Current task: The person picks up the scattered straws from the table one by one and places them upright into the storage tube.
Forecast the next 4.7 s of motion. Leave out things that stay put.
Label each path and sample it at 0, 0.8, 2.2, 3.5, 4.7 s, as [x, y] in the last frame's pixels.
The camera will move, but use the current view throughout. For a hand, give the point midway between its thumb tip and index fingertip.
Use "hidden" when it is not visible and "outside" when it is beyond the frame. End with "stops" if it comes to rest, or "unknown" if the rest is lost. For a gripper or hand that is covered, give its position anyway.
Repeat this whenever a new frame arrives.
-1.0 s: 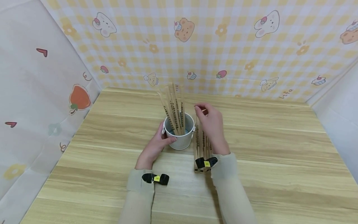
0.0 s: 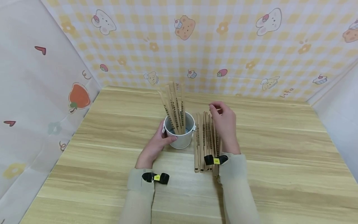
brown paper-wrapped straw: hidden [217, 147] [217, 149] [228, 97] [188, 108]
right hand: [209, 104] [214, 120] [217, 124] [233, 86] [186, 100]

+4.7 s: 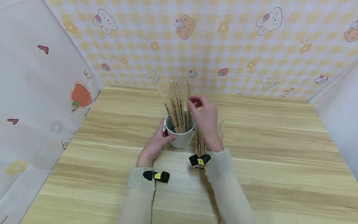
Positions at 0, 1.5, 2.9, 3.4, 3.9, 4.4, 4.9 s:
brown paper-wrapped straw: hidden hidden [219, 149] [220, 149] [220, 148] [221, 149] [225, 135]
right hand: [187, 99] [201, 103] [217, 123] [216, 127] [217, 129] [219, 129] [224, 114]

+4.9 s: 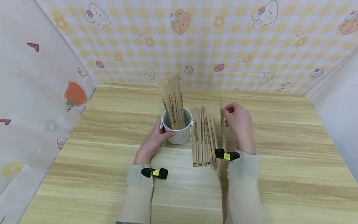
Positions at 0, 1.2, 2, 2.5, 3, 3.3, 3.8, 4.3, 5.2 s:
brown paper-wrapped straw: [222, 131] [211, 97] [190, 105] [188, 104] [183, 104] stops
right hand: [221, 110] [219, 87] [190, 97] [188, 100] [198, 98] [208, 99] [212, 107] [210, 115] [212, 126]

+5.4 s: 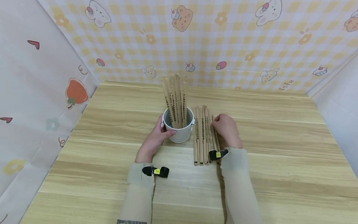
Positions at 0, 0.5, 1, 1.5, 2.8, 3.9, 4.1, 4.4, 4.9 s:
brown paper-wrapped straw: [216, 142] [220, 137] [221, 126] [230, 101] [201, 105] [191, 104] [190, 105] [184, 102] [184, 102]
right hand: [215, 125] [219, 113] [225, 97] [244, 86] [208, 94] [190, 103] [190, 104] [189, 105] [194, 104]

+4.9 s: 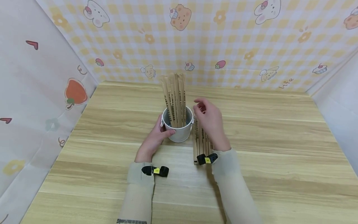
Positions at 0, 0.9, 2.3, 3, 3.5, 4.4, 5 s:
brown paper-wrapped straw: [213, 137] [213, 137] [211, 138] [217, 127] [221, 112] [220, 90] [197, 101]
right hand: [193, 103] [207, 115] [205, 126] [213, 115] [221, 98] [216, 90] [196, 97]

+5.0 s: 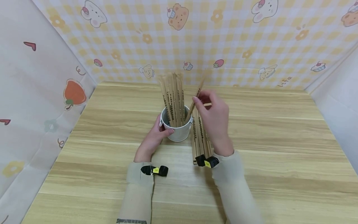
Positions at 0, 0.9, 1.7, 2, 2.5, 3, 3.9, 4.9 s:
brown paper-wrapped straw: [195, 100] [187, 102] stops
brown paper-wrapped straw: [207, 134] [207, 134] [207, 134] [207, 134] [207, 134] [207, 134] [207, 135] [214, 110]
right hand: [194, 96] [184, 106] [193, 102] [203, 101] [204, 109] [202, 116] [202, 121] [213, 99]

